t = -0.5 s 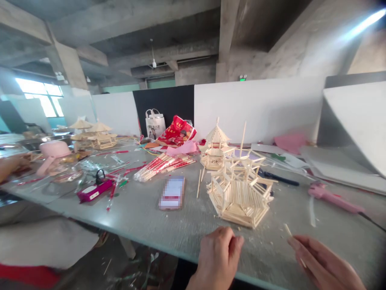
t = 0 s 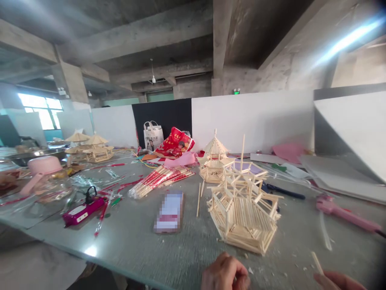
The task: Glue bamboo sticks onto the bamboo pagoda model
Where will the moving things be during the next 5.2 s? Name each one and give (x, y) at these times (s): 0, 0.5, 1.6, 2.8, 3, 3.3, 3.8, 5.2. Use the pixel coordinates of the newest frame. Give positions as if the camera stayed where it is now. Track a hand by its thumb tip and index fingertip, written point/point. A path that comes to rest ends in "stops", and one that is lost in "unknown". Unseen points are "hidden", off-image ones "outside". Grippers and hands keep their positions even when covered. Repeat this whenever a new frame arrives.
bamboo stick: (313, 271) (313, 264) (293, 254) (286, 246) stops

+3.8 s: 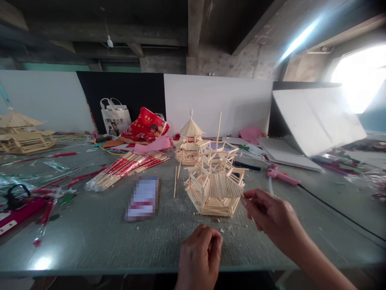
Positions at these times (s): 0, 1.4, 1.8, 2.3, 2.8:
bamboo stick: (249, 206) (249, 208) (258, 215) (264, 235) (263, 250)
left hand: (217, 239)/(220, 246) (218, 239)/(221, 245) (221, 233)/(222, 238) (256, 235)/(252, 224) (258, 251)/(257, 249)
right hand: (243, 201)/(244, 203) (242, 202)/(243, 204) (252, 208)/(251, 209) (262, 235)/(253, 232) (272, 256)/(270, 269)

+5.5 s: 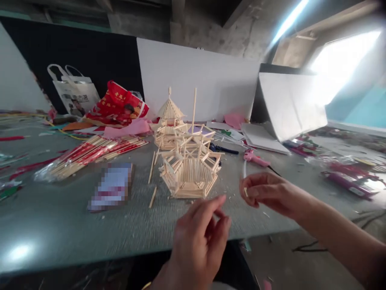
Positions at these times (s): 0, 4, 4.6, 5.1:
pink hot glue gun: (256, 159) hidden hidden (267, 166)
short bamboo piece: (246, 192) (217, 211) (198, 202) hidden
left hand: (224, 222)/(227, 202) (221, 212)/(219, 217) (197, 210)/(198, 215) (208, 187)/(211, 189)

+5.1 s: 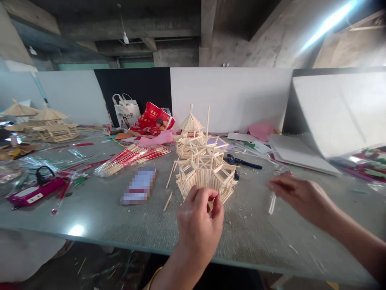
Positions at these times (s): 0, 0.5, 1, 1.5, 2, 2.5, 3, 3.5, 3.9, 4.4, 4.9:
left hand: (216, 198)/(218, 201) (215, 196)/(218, 199) (217, 195)/(220, 197) (219, 195)/(221, 196) (218, 200)/(222, 197) (216, 201)/(221, 198) (215, 202)/(218, 197) (218, 205)/(223, 193) stops
right hand: (269, 187)/(271, 190) (236, 201)/(227, 196) (234, 197)/(228, 196) (232, 196)/(224, 194) (231, 196)/(224, 195) stops

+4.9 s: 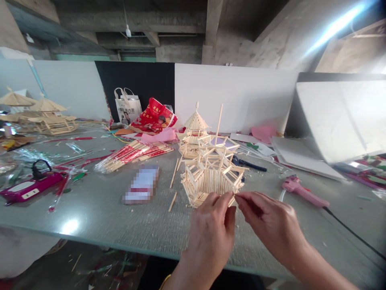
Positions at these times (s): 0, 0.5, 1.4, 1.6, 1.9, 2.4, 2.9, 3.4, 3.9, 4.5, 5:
left hand: (229, 209)/(236, 196) (230, 209)/(236, 196) (212, 237)/(219, 224) (199, 238)/(204, 235) (199, 237)/(205, 236) (200, 237)/(205, 236) (200, 237)/(205, 235) (200, 237)/(205, 236) (200, 238)/(206, 235) (200, 237)/(206, 236) (201, 236)/(207, 232)
right hand: (241, 199)/(237, 199) (242, 199)/(236, 197) (271, 227)/(265, 218) (260, 236)/(256, 229) (246, 204)/(246, 198) (241, 197)/(238, 191) (246, 200)/(244, 192) (244, 206)/(241, 197) (241, 202)/(241, 199) (238, 202)/(241, 201) (301, 187)/(313, 183)

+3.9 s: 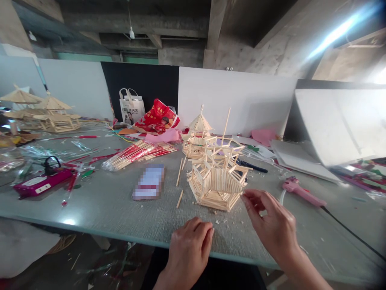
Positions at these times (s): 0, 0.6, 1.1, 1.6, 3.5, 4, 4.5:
left hand: (209, 232)/(214, 229) (209, 231)/(214, 230) (211, 229)/(216, 225) (218, 215)/(220, 211) (237, 197)/(233, 201) (238, 197)/(234, 200) (240, 184)/(240, 183)
right hand: (247, 198)/(247, 195) (245, 198)/(247, 197) (301, 186)/(311, 183) (296, 187)/(307, 191) unknown

